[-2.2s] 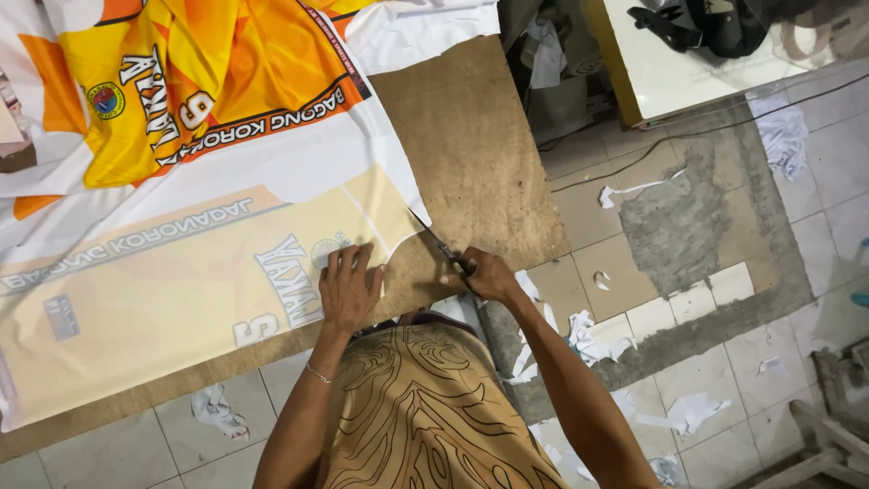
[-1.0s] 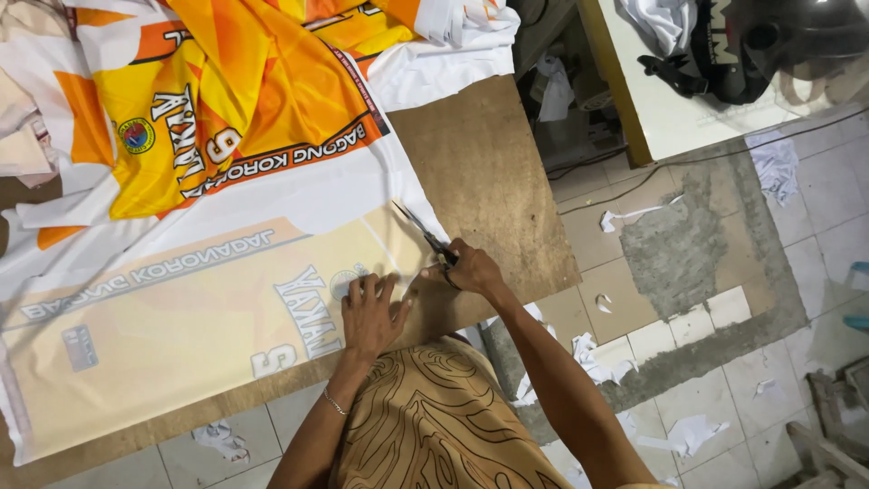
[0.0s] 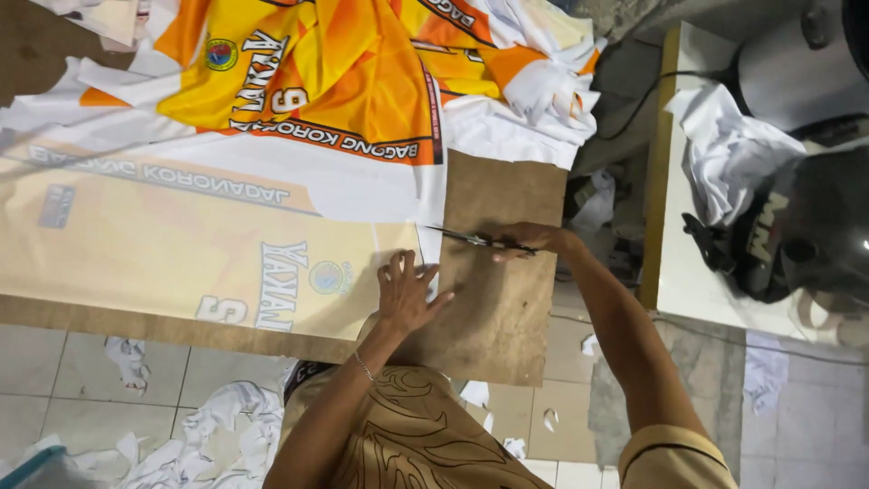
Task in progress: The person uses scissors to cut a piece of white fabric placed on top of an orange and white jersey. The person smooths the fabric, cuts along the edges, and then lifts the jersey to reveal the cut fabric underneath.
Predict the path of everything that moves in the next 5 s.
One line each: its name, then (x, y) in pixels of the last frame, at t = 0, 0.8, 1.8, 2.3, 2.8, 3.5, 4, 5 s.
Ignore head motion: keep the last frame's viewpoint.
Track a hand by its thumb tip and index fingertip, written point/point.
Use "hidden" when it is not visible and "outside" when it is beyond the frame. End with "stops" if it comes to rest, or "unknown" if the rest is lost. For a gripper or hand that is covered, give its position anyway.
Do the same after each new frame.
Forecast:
black-handled scissors: (478, 240) (457, 221) (415, 219) (395, 225) (366, 238) (312, 237) (328, 226) (311, 182)
left hand: (449, 298)/(434, 269) (449, 300)/(439, 265) (445, 299)/(437, 255) (437, 304)/(433, 264) (296, 281)/(295, 263) (282, 280)/(288, 263) (276, 278)/(288, 260) (292, 284)/(291, 260)
right hand: (490, 259)/(493, 247) (470, 244)/(472, 223) (430, 247)/(429, 220) (407, 252)/(413, 227) (367, 267)/(390, 251) (303, 269)/(322, 261) (311, 252)/(344, 244) (321, 210)/(335, 192)

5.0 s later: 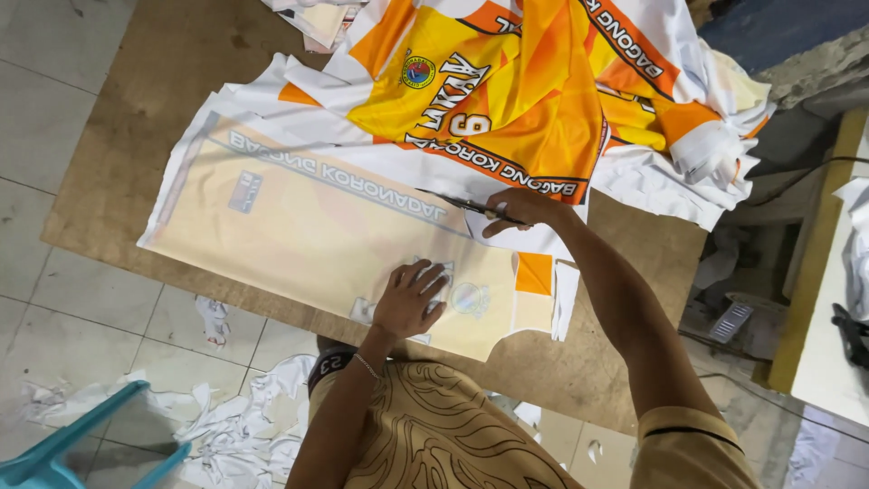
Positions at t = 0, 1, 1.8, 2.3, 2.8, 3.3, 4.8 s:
black-handled scissors: (472, 206) (420, 187) (424, 194) (418, 188) (418, 194) (420, 194) (388, 169)
pale cream jersey panel: (339, 238) (339, 238) (366, 247) (360, 241) (359, 241) (358, 242) (345, 237)
left hand: (446, 302)/(448, 279) (429, 293)/(429, 269) (226, 78)/(217, 77) (203, 95)/(199, 88) (196, 98)/(197, 93) (194, 123)/(197, 117) (262, 239)/(228, 199)
right hand: (482, 237)/(488, 218) (426, 219)/(435, 199) (429, 229)/(439, 198) (420, 224)/(431, 201) (420, 231)/(431, 202) (420, 228)/(433, 203) (390, 201)/(405, 176)

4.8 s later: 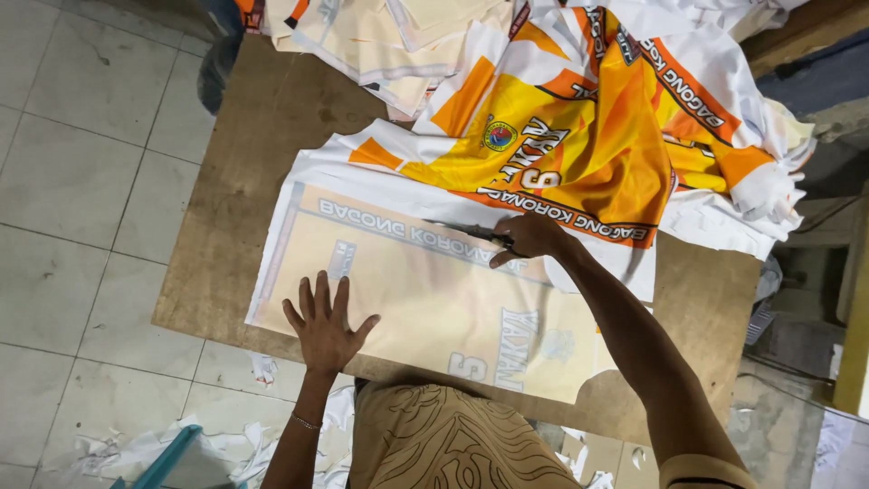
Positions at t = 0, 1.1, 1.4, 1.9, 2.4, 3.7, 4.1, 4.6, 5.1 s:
black-handled scissors: (479, 232) (383, 203) (349, 198) (325, 191) (565, 310) (610, 315) (585, 343) (458, 345) (449, 336)
pale cream jersey panel: (428, 288) (428, 288) (428, 288) (428, 288) (439, 295) (502, 313) (509, 329) (497, 323) (487, 335)
left hand: (378, 314)/(344, 279) (372, 317)/(335, 279) (370, 318)/(332, 279) (370, 325)/(335, 287) (313, 289)/(310, 289) (376, 321)/(365, 285) (380, 324)/(371, 299) (354, 237)/(358, 232) (372, 280)/(361, 253)
right hand: (487, 265)/(492, 236) (390, 237)/(401, 209) (347, 235)/(369, 204) (332, 230)/(352, 202) (543, 330)/(557, 331) (601, 337)/(612, 334) (588, 375)/(593, 365) (469, 378)/(481, 362) (447, 361)/(463, 353)

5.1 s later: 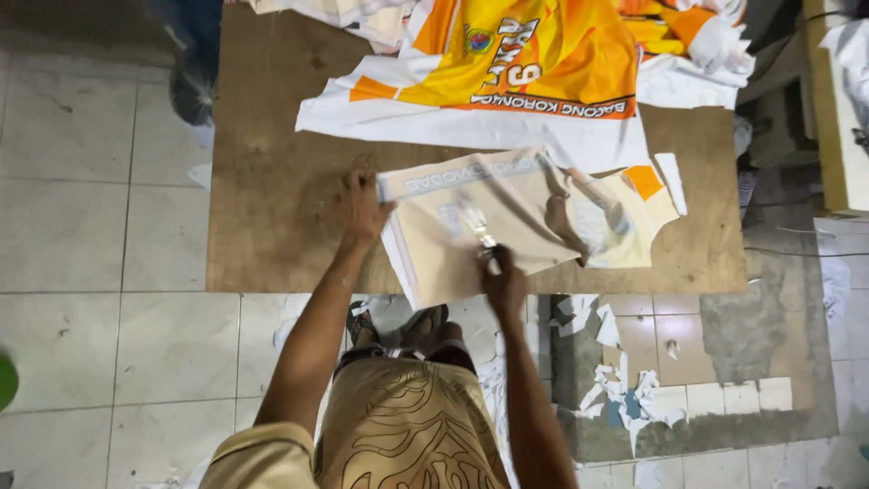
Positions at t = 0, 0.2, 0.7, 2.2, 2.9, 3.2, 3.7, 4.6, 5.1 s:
black-handled scissors: (482, 236) (452, 233) (454, 222) (561, 214) (439, 326) (422, 348) (396, 326) (386, 302) (383, 282)
pale cream jersey panel: (516, 224) (516, 220) (512, 202) (508, 219) stops
left hand: (400, 200)/(382, 180) (388, 180)/(382, 175) (370, 160)/(356, 131) (399, 241)/(383, 196) (370, 173)/(361, 156) (382, 165)/(378, 159) (370, 162)/(366, 149) (358, 188)/(357, 171) (361, 204)/(359, 168)
right hand: (486, 259)/(499, 247) (452, 257)/(466, 240) (449, 246)/(468, 230) (555, 238)/(566, 235) (430, 361)/(447, 341) (417, 376)/(422, 364) (392, 352)/(384, 352) (380, 326)/(372, 331) (382, 299)/(377, 314)

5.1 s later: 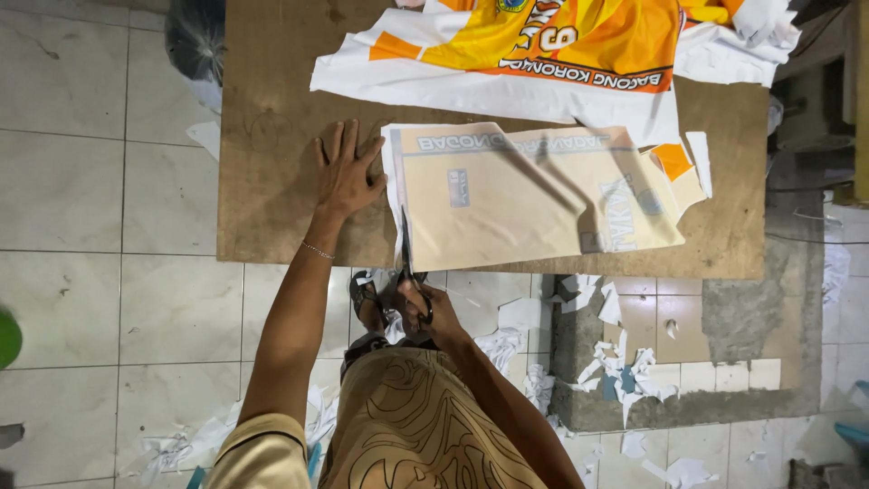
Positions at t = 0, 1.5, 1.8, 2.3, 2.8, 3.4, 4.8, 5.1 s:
black-handled scissors: (407, 259) (402, 216) (400, 211) (397, 199) (394, 176) (536, 175) (651, 223) (661, 217)
pale cream jersey panel: (532, 193) (532, 193) (532, 193) (532, 193) (532, 193) (532, 193) (540, 77) outside
long thin white fabric strip: (392, 197) (392, 197) (392, 197) (392, 197) (392, 197) (286, 207) stops
left hand: (385, 176)/(383, 138) (384, 177)/(383, 136) (384, 177)/(383, 136) (384, 182)/(381, 136) (383, 186)/(379, 135) (391, 218)/(358, 184) outside outside
right hand: (408, 278)/(399, 292) (391, 232)/(401, 246) (387, 225)/(396, 243) (383, 210)/(395, 228) (383, 185)/(390, 207) (530, 179)/(509, 197) (640, 230)/(632, 243) (645, 225)/(643, 244)

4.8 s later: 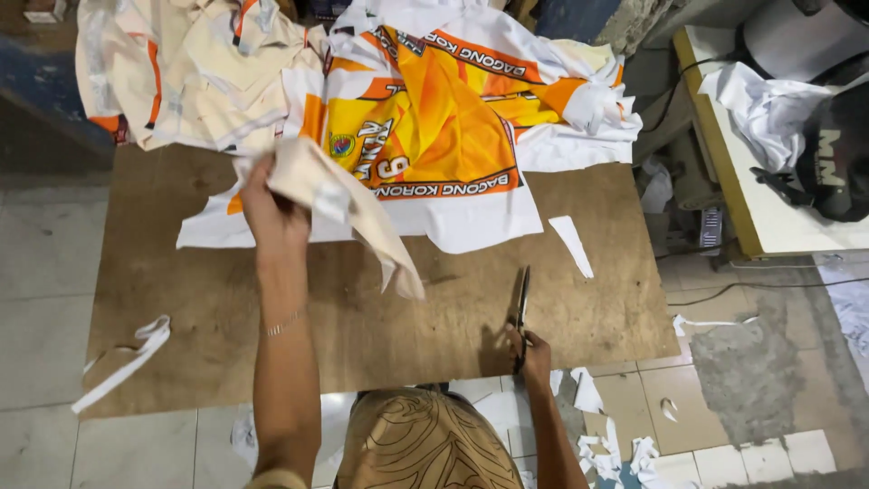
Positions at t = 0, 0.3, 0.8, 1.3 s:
black-handled scissors: (521, 315) (520, 310) (561, 273) (541, 273)
pale cream jersey panel: (339, 211) (256, 48) (255, 87) (255, 87)
left hand: (271, 151)/(279, 148) outside (438, 233)/(444, 210) (556, 472)/(561, 460)
right hand: (507, 325)/(512, 337) (504, 321)/(509, 340) (537, 281)/(548, 297) (529, 279)/(529, 291)

